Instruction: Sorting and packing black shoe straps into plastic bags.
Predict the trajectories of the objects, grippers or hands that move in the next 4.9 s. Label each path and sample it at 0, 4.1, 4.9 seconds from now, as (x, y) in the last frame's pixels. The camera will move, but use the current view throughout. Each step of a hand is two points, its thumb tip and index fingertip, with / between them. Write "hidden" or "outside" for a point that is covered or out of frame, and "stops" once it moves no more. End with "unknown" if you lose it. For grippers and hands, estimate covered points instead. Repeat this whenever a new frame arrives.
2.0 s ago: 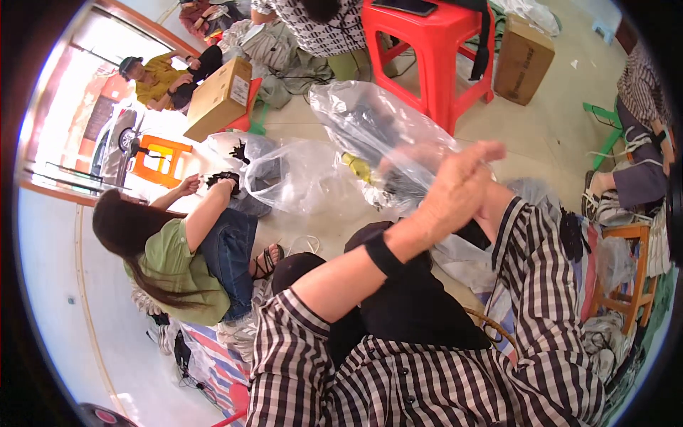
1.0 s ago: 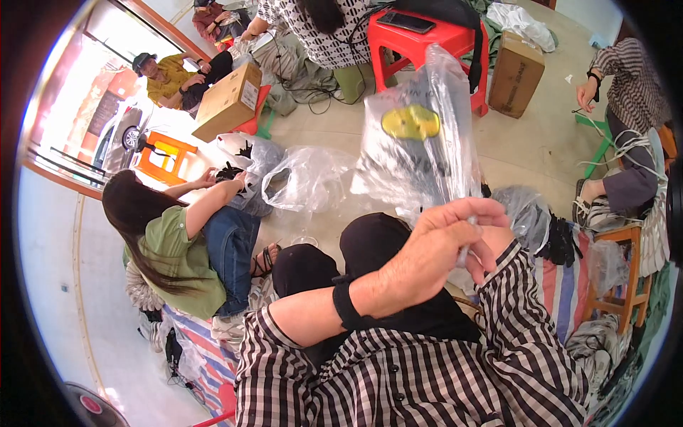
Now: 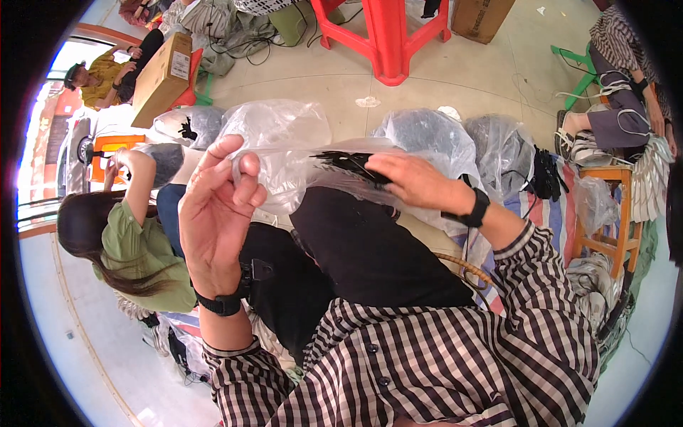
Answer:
clear plastic bag with yellow smiley: (326, 173) (333, 151) (323, 163)
left hand: (221, 165)/(236, 136) (295, 174)/(304, 166) (287, 173)/(295, 166)

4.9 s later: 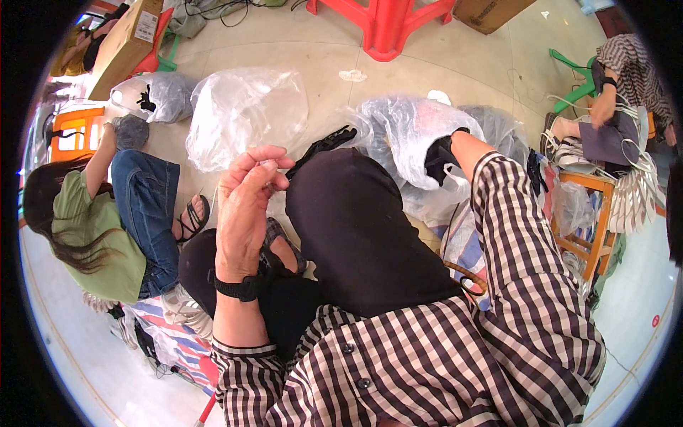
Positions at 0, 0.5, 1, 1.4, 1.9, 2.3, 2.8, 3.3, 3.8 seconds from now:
clear plastic bag with yellow smiley: (318, 149) (318, 149) (297, 170) (279, 200) (268, 225) (273, 225) (261, 226) (311, 181) (355, 146)
white translucent plastic bag of straps: hidden hidden (422, 140) (414, 177) stops
large bunch of black shoe straps: hidden hidden (443, 156) (443, 153) (452, 160) (454, 134) (470, 144) (464, 152) (505, 118)
left hand: (270, 161)/(280, 151) (275, 156)/(286, 147) (273, 150)/(283, 139) (273, 146)/(285, 134) (258, 162)/(274, 148) (263, 164)/(278, 149) (251, 155)/(272, 140) (371, 130)/(366, 108) (340, 73)/(351, 62)

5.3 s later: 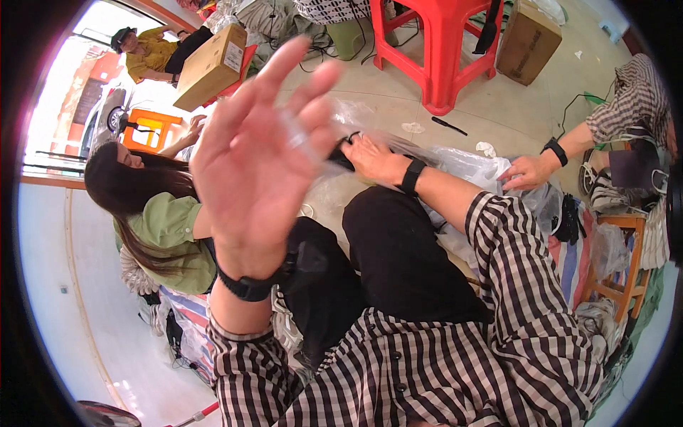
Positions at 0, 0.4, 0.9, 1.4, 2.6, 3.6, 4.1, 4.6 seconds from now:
clear plastic bag with yellow smiley: (336, 160) (342, 191) (322, 234) (325, 231) (350, 213) (343, 195) (352, 187) (311, 255)
white translucent plastic bag of straps: (470, 176) (470, 176) (517, 135) (572, 254) stops
large bunch of black shoe straps: (344, 153) (376, 176) hidden hidden hidden (347, 195) (368, 179) hidden
black shoe strap: (449, 126) (449, 126) (449, 126) (449, 126) (454, 133) (342, 183) hidden hidden
left hand: (243, 84)/(305, 46) (242, 197)/(269, 175) (288, 222)/(300, 215) (301, 222)/(309, 218) (295, 243)/(302, 242) (284, 175)/(287, 147) (266, 208)/(269, 182) (298, 272)/(304, 264)
right hand: (355, 172)/(348, 154) (437, 165)/(432, 138) (542, 170)/(544, 165) (602, 179)/(607, 175) (460, 142)/(462, 140) (381, 166)/(375, 164) (392, 158)/(387, 154) (424, 208)/(424, 207)

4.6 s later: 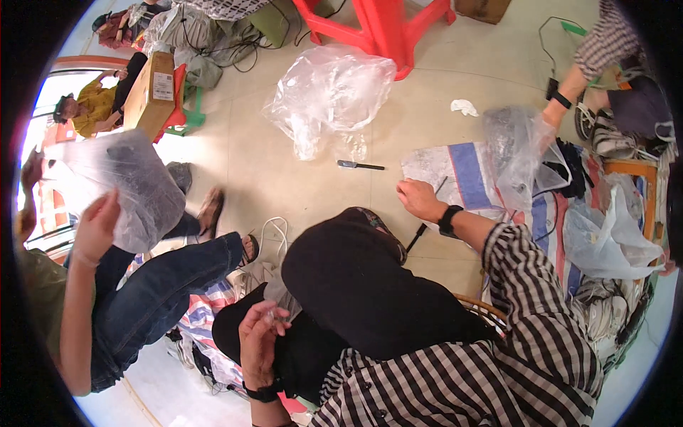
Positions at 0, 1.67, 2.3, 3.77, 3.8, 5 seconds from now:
clear plastic bag with yellow smiley: (277, 294) hidden hidden hidden hidden (236, 341)
black shoe strap with grey end: (361, 165) (361, 165) (433, 204) (415, 246) (415, 245) (284, 294)
bent black shoe strap: (418, 233) (401, 242) (426, 248) (416, 256) (416, 254) (279, 359)
left hand: (268, 317)/(273, 305) (270, 305)/(272, 296) (271, 303)/(274, 294) (271, 306)/(276, 294) (270, 305)/(275, 294) (281, 353)/(298, 337)
right hand: (401, 192)/(402, 191) (417, 238)/(418, 235) (442, 199)/(442, 197) (436, 249)/(433, 244) (436, 250)/(433, 244) (317, 356)/(314, 348)

